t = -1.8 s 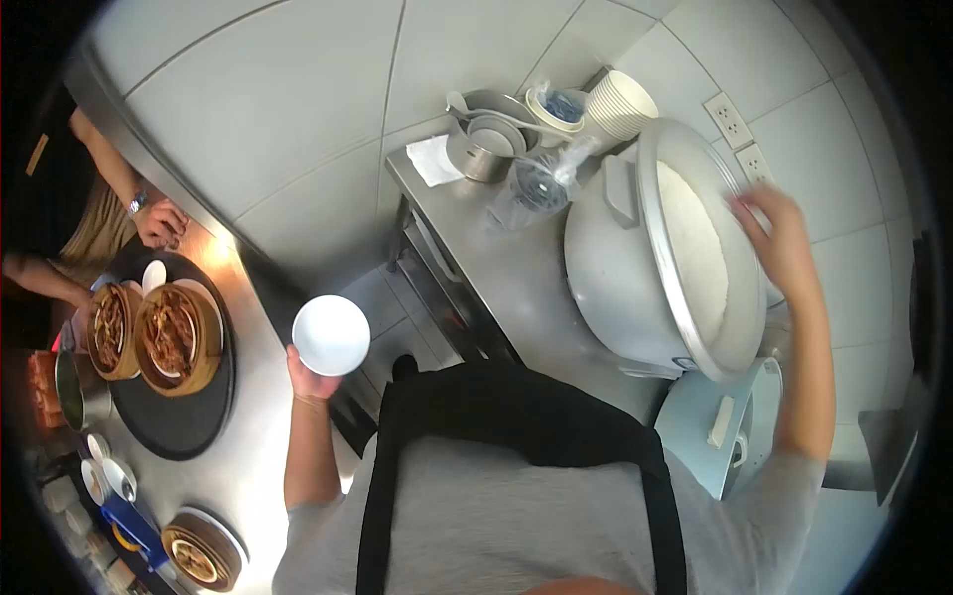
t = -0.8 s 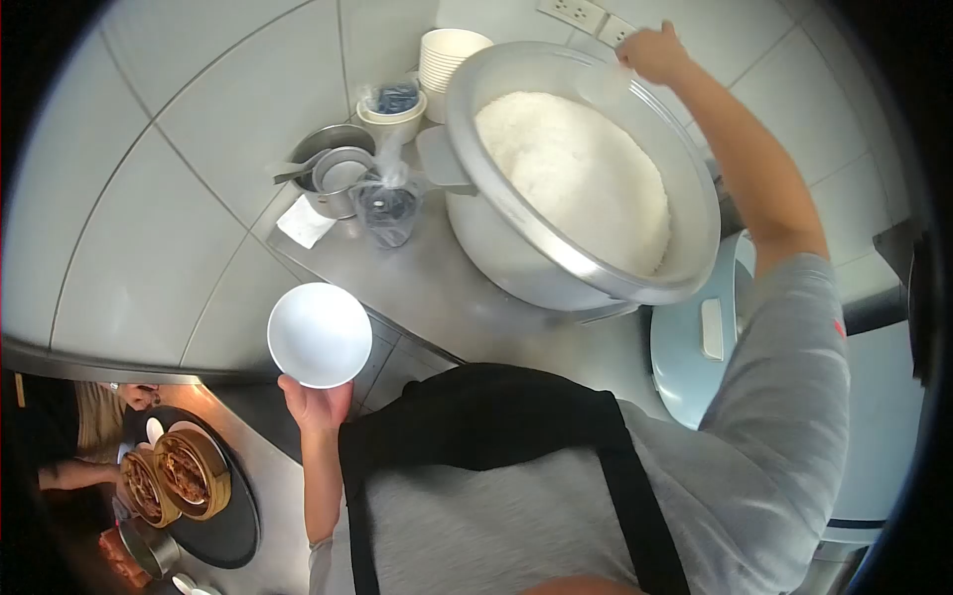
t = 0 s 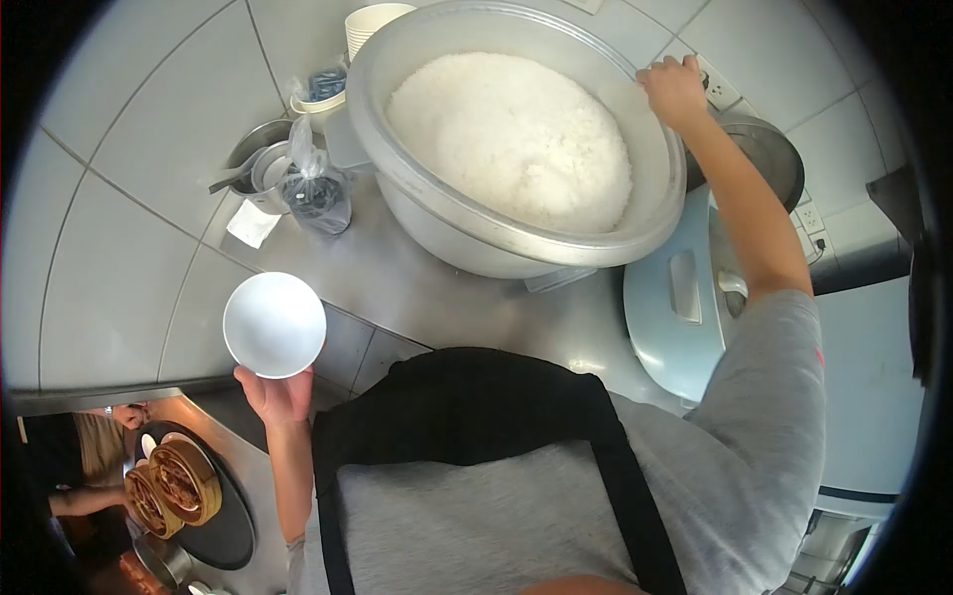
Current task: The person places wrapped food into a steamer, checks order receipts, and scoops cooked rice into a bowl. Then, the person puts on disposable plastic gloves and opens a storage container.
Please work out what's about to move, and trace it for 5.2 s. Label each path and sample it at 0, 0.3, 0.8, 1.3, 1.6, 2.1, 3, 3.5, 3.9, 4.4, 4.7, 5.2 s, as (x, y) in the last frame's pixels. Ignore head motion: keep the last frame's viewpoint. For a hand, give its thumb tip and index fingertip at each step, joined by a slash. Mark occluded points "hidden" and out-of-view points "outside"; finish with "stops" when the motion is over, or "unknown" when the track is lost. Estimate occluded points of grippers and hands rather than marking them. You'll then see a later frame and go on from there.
small white bowl: (274, 324) (270, 323) (262, 321) (465, 57) (567, 1) outside (363, 9) outside outside outside outside (454, 0)
clear plastic rice paddle: (640, 112) (600, 146) (541, 184) (584, 47) outside (571, 51) (506, 161) outside outside outside outside outside
right hand: (656, 88)/(650, 89) (641, 139)/(636, 137) (588, 180)/(583, 177) (644, 65)/(637, 62) outside (611, 37)/(610, 38) (570, 148)/(559, 148) (620, 31)/(591, 8) (646, 23)/outside (609, 24)/outside (557, 39)/(563, 13) (604, 18)/outside

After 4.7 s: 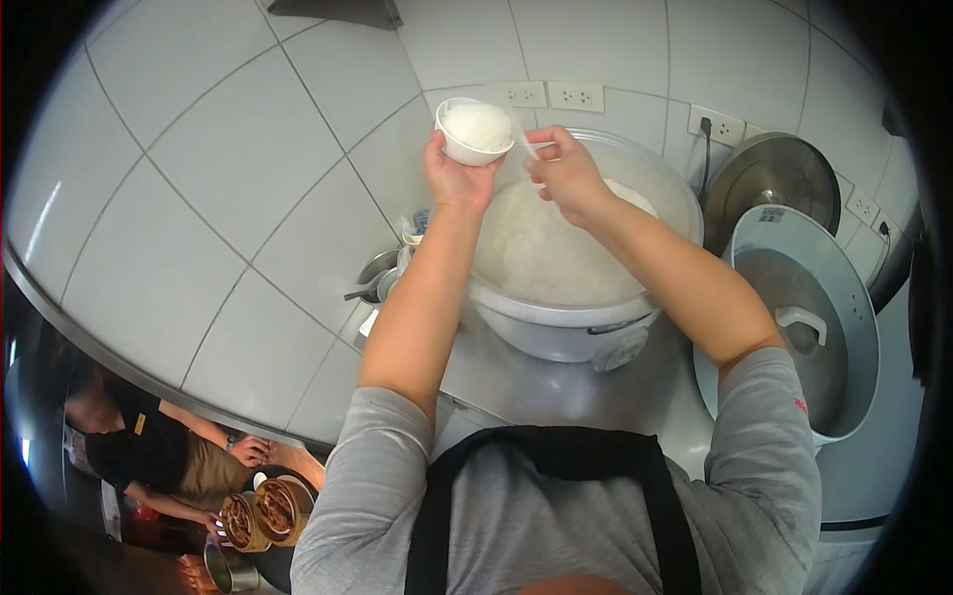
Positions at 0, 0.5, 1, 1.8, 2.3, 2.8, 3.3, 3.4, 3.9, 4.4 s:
small white bowl: (476, 131) (463, 160) (420, 200) (329, 516) (274, 569) stops
steel rice cooker lid: (797, 330) (797, 330) (797, 330) (797, 330) (797, 330) (797, 330) (797, 330) (797, 330) (812, 292) (567, 214)
clear plastic rice paddle: (514, 126) (475, 143) (412, 175) (287, 247) hidden hidden hidden hidden hidden hidden
left hand: (437, 133)/(462, 111) (415, 151)/(456, 136) (363, 211)/(404, 183) (318, 575)/(312, 542) outside (433, 533)/(404, 524) (441, 522)/(416, 510) (445, 524)/(421, 510) (455, 539)/(431, 523) (451, 540)/(426, 527)
right hand: (523, 167)/(524, 144) (532, 142)/(512, 131) (481, 168)/(460, 159) (347, 259)/(331, 234) (381, 185)/(366, 182) (357, 248)/(362, 247) (818, 195)/(815, 187) (830, 284)/(823, 270) (853, 242)/(842, 218) (558, 151)/(545, 136)

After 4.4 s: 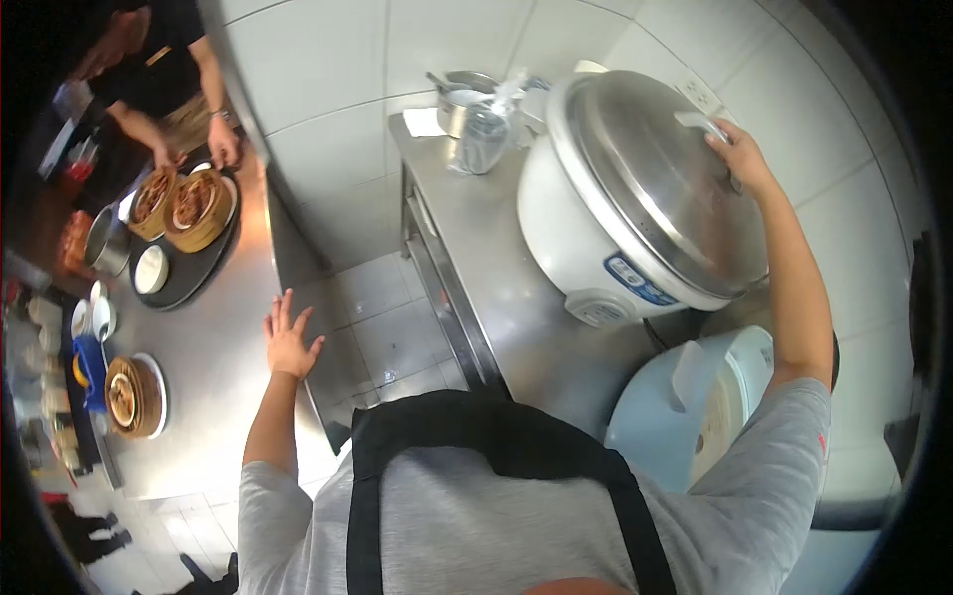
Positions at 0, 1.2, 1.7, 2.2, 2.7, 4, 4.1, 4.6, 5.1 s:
steel rice cooker lid: (670, 176) (335, 258) stops
bamboo steamer with small dish on a white plate: (134, 396) (132, 399) (138, 336) (167, 264) (138, 274) (138, 274) (138, 274) hidden hidden
left hand: (319, 341)/(309, 311) (114, 438)/(115, 425) (118, 363)/(122, 352) (149, 347)/(161, 333) (287, 590)/(287, 587) unknown
right hand: (707, 136)/(706, 122) (197, 363)/(200, 347) (147, 324)/(158, 307) (189, 236)/(198, 233) (169, 413)/(155, 394) (76, 439)/(74, 436) unknown

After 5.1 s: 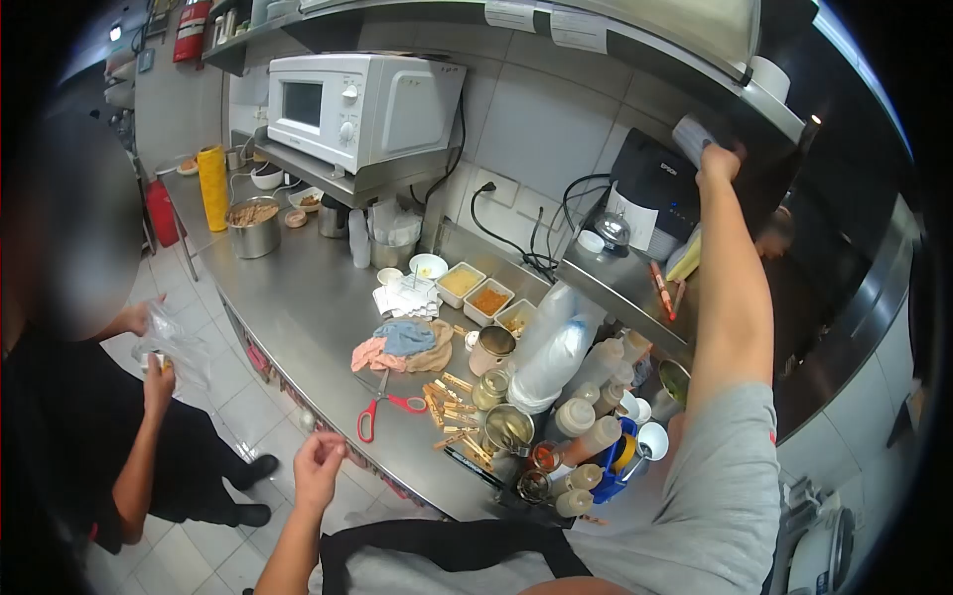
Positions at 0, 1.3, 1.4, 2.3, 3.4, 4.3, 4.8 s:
white order receipt: hidden (301, 98) (338, 69) (563, 36) (362, 233) hidden hidden
white order receipt: (692, 140) (444, 20) (439, 9) (448, 7) hidden hidden hidden
left hand: (341, 448)/(340, 440) (299, 101)/(310, 71) (328, 79)/(348, 44) (543, 33)/(555, 4) (356, 258)/(358, 195) unknown
right hand: (704, 135)/(727, 140) (460, 25)/(465, 15) (461, 7)/outside (677, 78)/(650, 35) (368, 251)/(381, 236) (97, 558)/(89, 547) unknown

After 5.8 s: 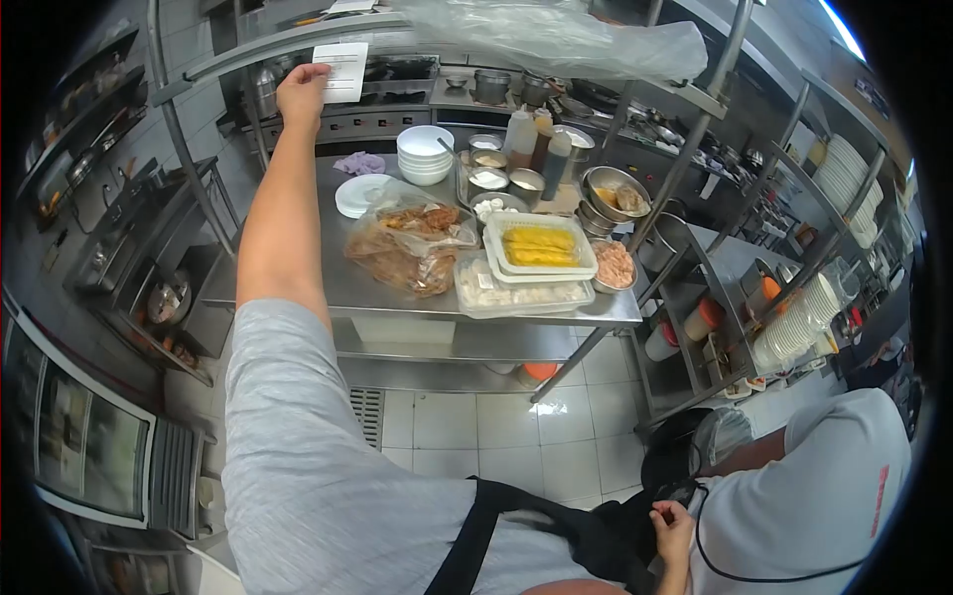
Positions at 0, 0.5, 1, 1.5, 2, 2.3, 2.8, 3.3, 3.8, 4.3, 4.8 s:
white order receipt: (341, 71) (586, 308) (567, 17) (480, 56) (397, 72) (269, 90) (309, 65) hidden hidden hidden hidden
bunch of overlapping order receipts: hidden hidden (404, 42) (393, 48) (358, 51) (243, 78) (252, 69) hidden hidden hidden hidden
long clear plastic bag: (558, 37) (558, 37) (568, 16) (605, 41) (605, 41) (605, 41) (605, 41) (605, 41) (605, 41) hidden hidden
left hand: (329, 77)/(330, 69) (531, 236)/(532, 208) (420, 16)/outside (382, 52)/(379, 46) (351, 54)/(350, 49) (238, 77)/(237, 73) (224, 79)/(208, 90) (326, 66)/(324, 42) (506, 229)/(486, 147) outside outside
right hand: (655, 515)/(658, 512) (588, 313)/(597, 292) (568, 10)/(579, 1) (483, 55)/(487, 49) (396, 64)/(401, 59) (273, 79)/(278, 72) (309, 64)/(315, 63) (342, 76)/(375, 60) (470, 548)/(481, 541) outside unknown

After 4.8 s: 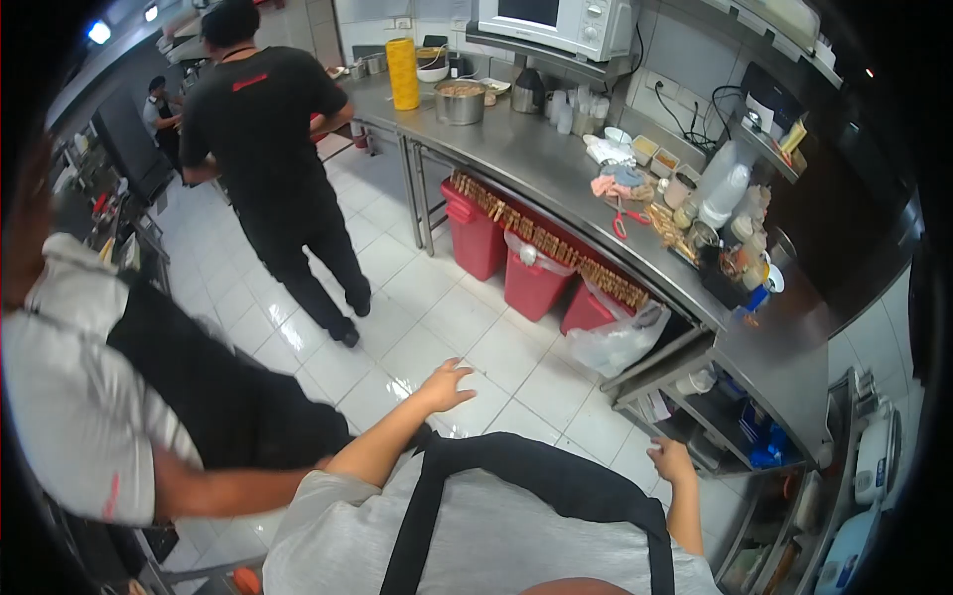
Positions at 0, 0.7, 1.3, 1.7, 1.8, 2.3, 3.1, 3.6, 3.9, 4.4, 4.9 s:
white microwave door: (530, 12) (530, 12) (530, 12) (530, 12) (530, 12) (491, 27) (524, 13) (524, 13) (524, 13) (524, 13) hidden
left hand: (473, 399)/(473, 373) (508, 151)/(510, 132) (454, 47)/(452, 35) (448, 33)/(437, 17) (442, 40)/(432, 21) (470, 60)/(472, 39) (526, 76)/(531, 55) (406, 163)/(405, 148) (394, 130)/(391, 117) (372, 112)/(371, 99) (384, 107)/(385, 93)
right hand: (645, 458)/(650, 444) (576, 92)/(587, 79) (589, 51)/(604, 43) (568, 25)/(571, 19) (549, 13)/(550, 9) (536, 13)/(535, 13) (505, 138)/(506, 134) (486, 89)/(487, 88) (475, 91)/(476, 89) stops

